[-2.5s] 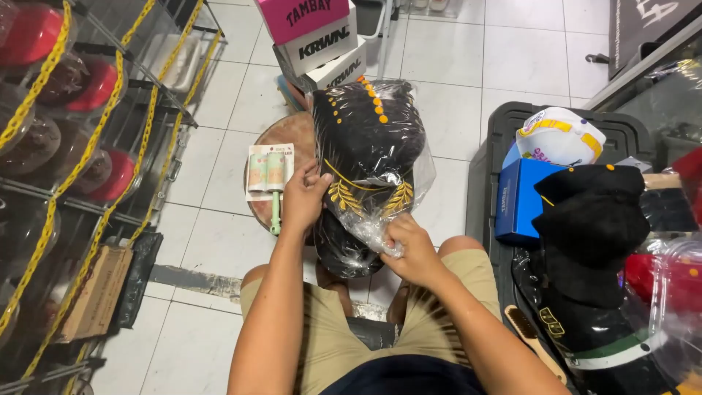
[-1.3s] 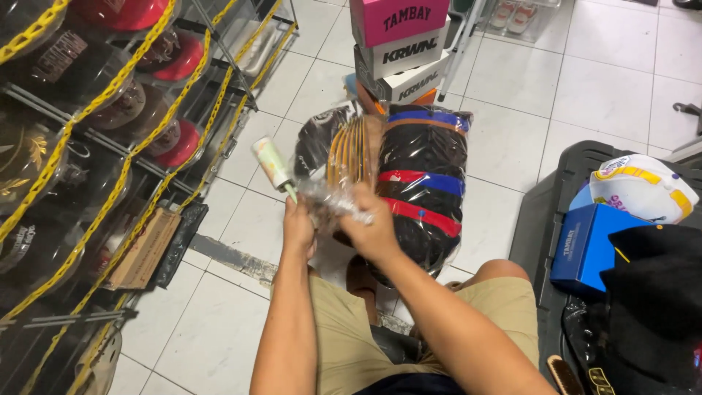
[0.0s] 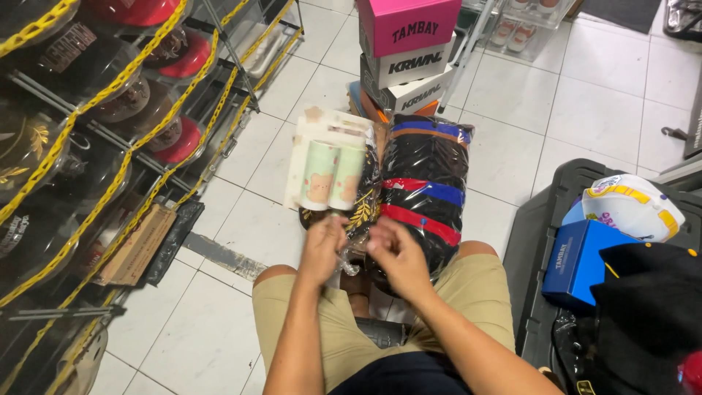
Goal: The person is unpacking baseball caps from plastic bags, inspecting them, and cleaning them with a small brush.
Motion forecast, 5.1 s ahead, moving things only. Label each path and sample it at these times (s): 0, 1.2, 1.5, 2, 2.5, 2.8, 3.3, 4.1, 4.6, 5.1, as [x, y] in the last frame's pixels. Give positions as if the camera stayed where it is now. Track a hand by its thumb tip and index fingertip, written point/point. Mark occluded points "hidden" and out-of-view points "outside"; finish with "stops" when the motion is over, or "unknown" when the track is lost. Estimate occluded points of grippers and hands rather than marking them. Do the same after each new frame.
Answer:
green lint roller pack: [331, 167] [575, 291] outside outside outside outside outside [652, 369] outside outside
left hand: [332, 214]/[350, 230] [485, 325]/[468, 264] [460, 355]/[464, 316] [425, 349]/[430, 330] [403, 336]/[408, 318] [410, 327]/[412, 310] [403, 323]/[405, 305] [427, 336]/[429, 321] [425, 345]/[430, 331] [427, 354]/[432, 339]
right hand: [367, 246]/[378, 221] [560, 317]/[563, 300] outside outside outside outside outside outside/[617, 387] outside outside

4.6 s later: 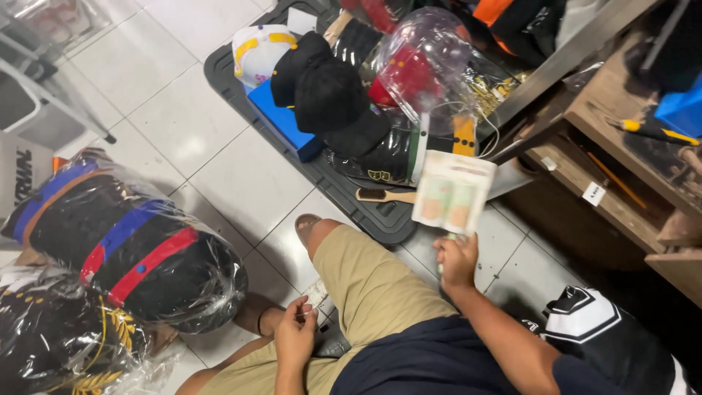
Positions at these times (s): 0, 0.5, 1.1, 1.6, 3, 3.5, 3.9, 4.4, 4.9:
green lint roller pack: [452, 195] [621, 218] [571, 179] stops
clear bag of black, red and blue caps: [132, 241] [132, 241] [132, 241] [132, 241] [124, 243] [124, 255] [123, 261] [130, 253] [130, 253]
left hand: [313, 315]/[306, 300] [322, 315]/[315, 301] [323, 317]/[316, 303] [299, 320]/[290, 308] [221, 314]/[208, 319] [197, 333]/[186, 336] [150, 370]/[120, 391] [146, 393]/[120, 394] outside
right hand: [445, 243]/[455, 223] [579, 213]/[572, 207] [515, 193]/[495, 202] [400, 168]/[399, 169] [237, 310]/[216, 295] [236, 313]/[222, 304] [202, 345]/[192, 343] [151, 384]/[124, 391] [142, 349]/[149, 348]

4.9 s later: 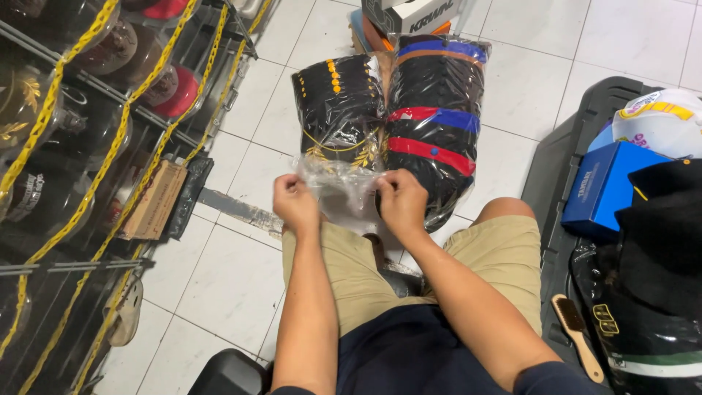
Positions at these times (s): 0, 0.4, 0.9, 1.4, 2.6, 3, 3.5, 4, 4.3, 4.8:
plain black cap: [666, 247] [666, 247] [666, 247] [666, 247] [700, 239] [588, 187] [566, 194] [576, 201] [607, 194] [696, 210]
black cap with gold leaves: [667, 180] [667, 180] [667, 180] [667, 180] [667, 180] [667, 180] [667, 199] [661, 197] outside outside
left hand: [299, 185]/[300, 179] [309, 183]/[303, 179] [315, 196]/[310, 196] [332, 235]/[355, 207] [443, 240]/[446, 235] [560, 268]/[551, 231] [550, 243]/[547, 223] [559, 240]/[560, 221] [583, 229]/[577, 207] [653, 239]/[637, 212]
right hand: [380, 182]/[384, 187] [384, 186]/[380, 179] [366, 193]/[366, 201] [439, 225]/[426, 204] [695, 300]/[683, 299] [629, 238]/[628, 256] outside/[678, 252] outside/[701, 245] outside outside

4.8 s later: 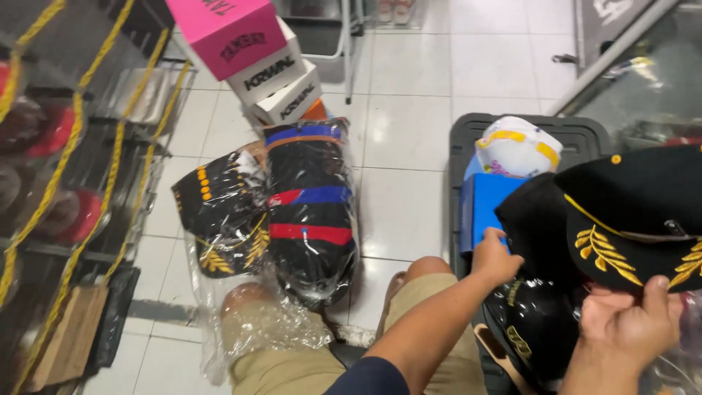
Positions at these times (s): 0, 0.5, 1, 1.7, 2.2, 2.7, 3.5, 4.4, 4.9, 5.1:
clear bag of black caps with gold leaves: [223, 211] [223, 211] [214, 225] [196, 231] [196, 230] [216, 238] [215, 238] [232, 239] [225, 255] [267, 227]
plain black cap: [537, 225] [502, 255] stops
black cap with gold leaves: [638, 214] [463, 301] [294, 342] [281, 319] [237, 296] [230, 268] [238, 252] [221, 264] [206, 281] [252, 261]
left hand: [515, 259]/[499, 236] [287, 363]/[277, 349] [208, 350]/[193, 341] [196, 375]/[206, 336] [215, 386]/[207, 359] [224, 383]/[220, 374] outside [218, 294]/[217, 288] [191, 330]/[197, 331] [237, 324]/[240, 327]
right hand: [662, 280]/[668, 267] [455, 260]/[441, 224] [304, 338]/[297, 324] [303, 308]/[310, 299] [263, 339]/[258, 342] [263, 304]/[245, 308] [253, 281]/[256, 278] [277, 308]/[283, 319] [238, 294]/[250, 268] [277, 281]/[276, 262]

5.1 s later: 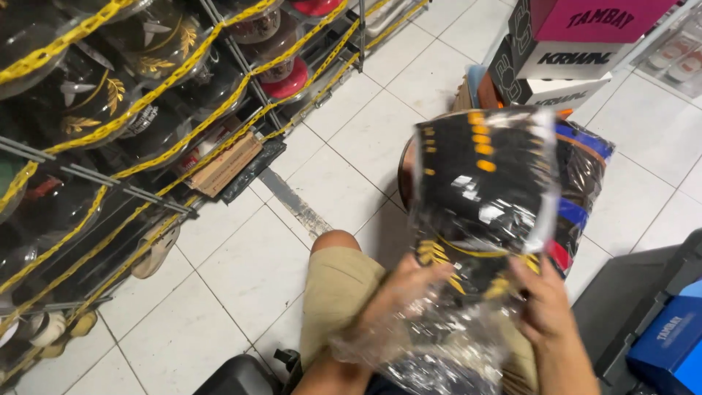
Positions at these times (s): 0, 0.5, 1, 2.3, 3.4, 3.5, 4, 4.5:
clear bag of black caps with gold leaves: [483, 197] [554, 239] [527, 241] [550, 240] [549, 241] [551, 242] [555, 240] [561, 239]
black cap with gold leaves: [483, 225] [541, 277] [513, 277] [525, 293] [526, 290] [528, 291] [533, 288] [538, 283]
left hand: [447, 271]/[446, 276] [511, 313]/[505, 301] [488, 205]/[470, 175] [580, 173]/[572, 176] [579, 197]/[572, 171] [581, 197]/[576, 170] [588, 209]/[585, 159] [588, 219]/[590, 152]
right hand: [516, 266]/[513, 245] [556, 312]/[570, 291] [546, 308]/[554, 294] [547, 303]/[553, 289] [548, 303]/[552, 289] [549, 302]/[552, 289] [552, 302]/[554, 292] [552, 301]/[559, 292]

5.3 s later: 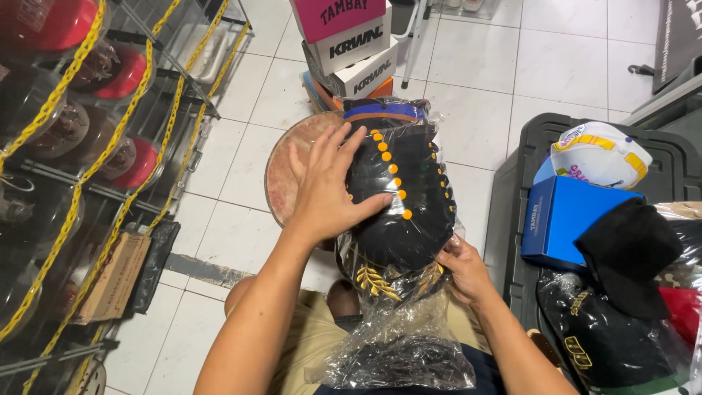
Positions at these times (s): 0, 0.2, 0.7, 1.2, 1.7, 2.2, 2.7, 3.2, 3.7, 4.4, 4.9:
clear bag of black caps with gold leaves: [395, 205] [395, 205] [399, 198] [396, 194] [393, 199] [383, 208] [293, 209] [283, 188] [258, 198] [258, 203] [268, 190]
black cap with gold leaves: [398, 248] [398, 247] [410, 231] [406, 228] [401, 229] [389, 240] [295, 238] [289, 205] [280, 203] stops
left hand: [393, 200]/[365, 127] [400, 222]/[374, 140] [366, 267]/[323, 232] [279, 296]/[185, 306] [331, 296]/[265, 258] [351, 268]/[289, 220] [288, 264]/[242, 234] [288, 223]/[250, 208] [213, 293]/[222, 252] [234, 375]/[231, 374] [266, 275]/[210, 260]
right hand: [434, 253]/[434, 239] [434, 250]/[434, 236] [451, 242]/[446, 223] [443, 239]/[438, 216] [442, 242]/[437, 221] [435, 253]/[430, 224] [339, 251]/[345, 208] [310, 286]/[308, 259] [314, 277]/[311, 274] [376, 287]/[376, 281] [368, 321]/[374, 308]

